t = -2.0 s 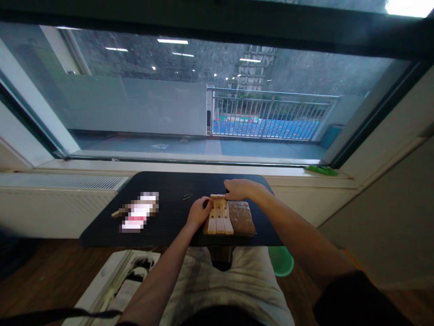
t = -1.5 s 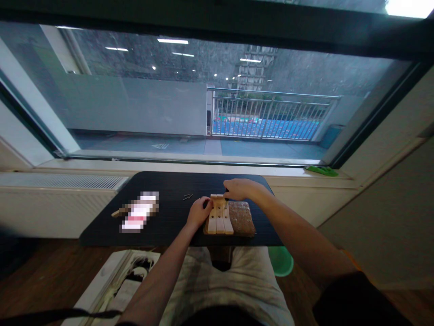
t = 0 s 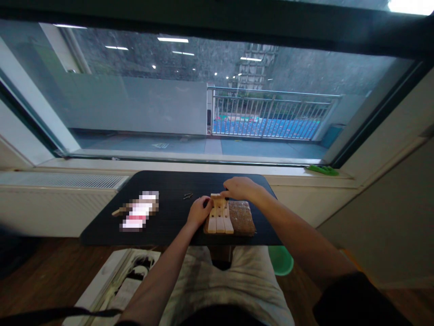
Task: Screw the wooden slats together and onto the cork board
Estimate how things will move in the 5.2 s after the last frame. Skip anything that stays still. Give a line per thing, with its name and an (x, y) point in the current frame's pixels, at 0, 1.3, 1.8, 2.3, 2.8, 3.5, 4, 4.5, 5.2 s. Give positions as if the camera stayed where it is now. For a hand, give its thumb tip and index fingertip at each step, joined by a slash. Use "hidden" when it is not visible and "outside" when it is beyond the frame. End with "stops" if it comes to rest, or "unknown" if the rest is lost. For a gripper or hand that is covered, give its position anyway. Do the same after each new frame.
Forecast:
right hand: (221, 194)/(227, 192) (221, 191)/(228, 190) (220, 189)/(228, 190) (222, 194)/(225, 190) (226, 195)/(226, 191) (228, 199)/(227, 197) (225, 198)/(229, 197) (224, 199)/(227, 197) (229, 199)/(232, 200)

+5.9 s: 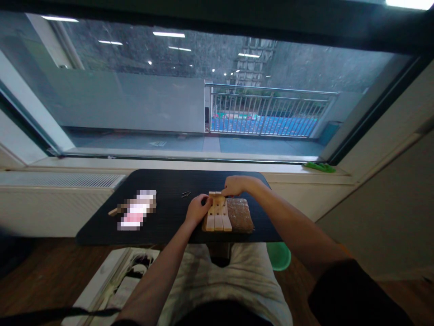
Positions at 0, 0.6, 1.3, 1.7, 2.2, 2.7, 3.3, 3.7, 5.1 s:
right hand: (223, 195)/(231, 198) (224, 193)/(231, 200) (223, 192)/(223, 190) stops

